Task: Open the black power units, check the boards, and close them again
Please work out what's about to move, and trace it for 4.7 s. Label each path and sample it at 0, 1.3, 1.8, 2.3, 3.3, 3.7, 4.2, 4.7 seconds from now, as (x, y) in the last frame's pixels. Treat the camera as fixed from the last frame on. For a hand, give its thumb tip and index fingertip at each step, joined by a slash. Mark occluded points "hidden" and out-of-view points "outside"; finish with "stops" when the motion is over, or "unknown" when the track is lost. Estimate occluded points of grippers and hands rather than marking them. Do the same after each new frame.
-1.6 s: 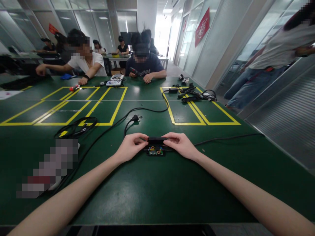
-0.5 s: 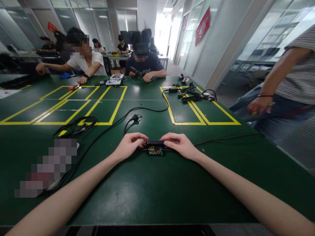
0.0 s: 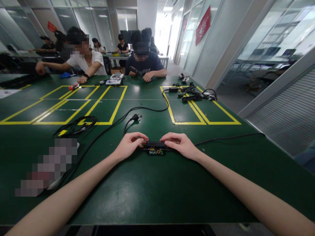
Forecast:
left hand: (145, 140)/(148, 141) (152, 149)/(154, 148) (155, 158)/(157, 146) (156, 155)/(156, 144) (156, 157)/(154, 150) (156, 154)/(157, 145) (158, 154)/(155, 149) (159, 158)/(151, 150)
right hand: (163, 143)/(160, 142) (164, 148)/(161, 148) (163, 158)/(160, 149) (163, 154)/(159, 146) (159, 156)/(158, 149) (159, 155)/(156, 147) (161, 155)/(156, 154) (159, 155)/(156, 147)

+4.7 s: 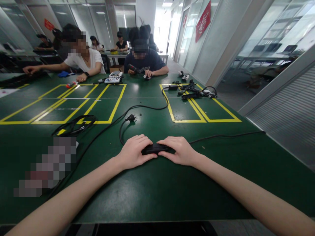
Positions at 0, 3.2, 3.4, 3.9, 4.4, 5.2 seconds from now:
black power unit with cables: hidden (221, 117) (222, 118) (227, 116) (203, 126) (156, 145)
left hand: (158, 156)/(151, 149) (151, 150)/(153, 150) (151, 150)/(153, 150) (151, 150)/(153, 150) (151, 150)/(154, 149) (156, 159)/(157, 134)
right hand: (159, 154)/(156, 145) (229, 116)/(228, 115) (228, 118)/(230, 115) (226, 112)/(242, 104) unknown

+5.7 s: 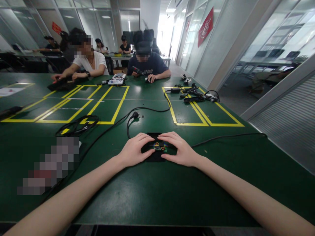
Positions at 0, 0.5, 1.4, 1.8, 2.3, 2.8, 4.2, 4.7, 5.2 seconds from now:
left hand: (154, 149)/(156, 141) (150, 146)/(153, 146) (148, 143)/(148, 143) (144, 145)/(144, 146) (142, 149)/(143, 149) (142, 152)/(143, 152) (144, 148)/(147, 148) (146, 147)/(149, 148) (146, 148)/(150, 148)
right hand: (161, 154)/(157, 140) (167, 151)/(157, 142) (169, 150)/(163, 138) (171, 145)/(169, 145) (170, 147)/(168, 148) (169, 151)/(168, 151) (168, 143)/(168, 148) (168, 146)/(167, 149) (169, 149)/(168, 150)

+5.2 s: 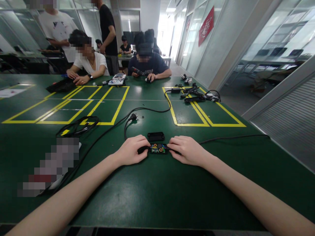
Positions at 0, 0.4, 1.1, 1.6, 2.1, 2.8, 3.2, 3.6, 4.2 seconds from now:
left hand: (146, 150)/(150, 150) (152, 152)/(151, 139) (152, 155)/(155, 135) (151, 154)/(155, 133) (151, 155)/(155, 133) (151, 155)/(155, 137) (151, 155)/(155, 138) (151, 155)/(155, 138) (152, 154)/(153, 146)
right hand: (170, 151)/(168, 151) (168, 141)/(162, 136) (166, 143)/(163, 141) (166, 143)/(161, 135) (166, 143)/(161, 136) (167, 137)/(162, 136) (170, 135)/(163, 135) (171, 134)/(163, 135) (168, 136)/(163, 139)

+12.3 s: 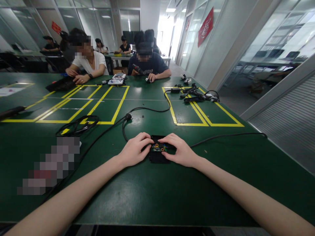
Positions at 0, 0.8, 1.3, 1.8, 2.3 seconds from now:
left hand: (149, 145)/(154, 145) (150, 143)/(154, 141) (148, 144)/(150, 147) (147, 149)/(149, 151) (148, 149)/(150, 151)
right hand: (163, 152)/(156, 143) (164, 146)/(159, 140) (170, 147)/(169, 149) stops

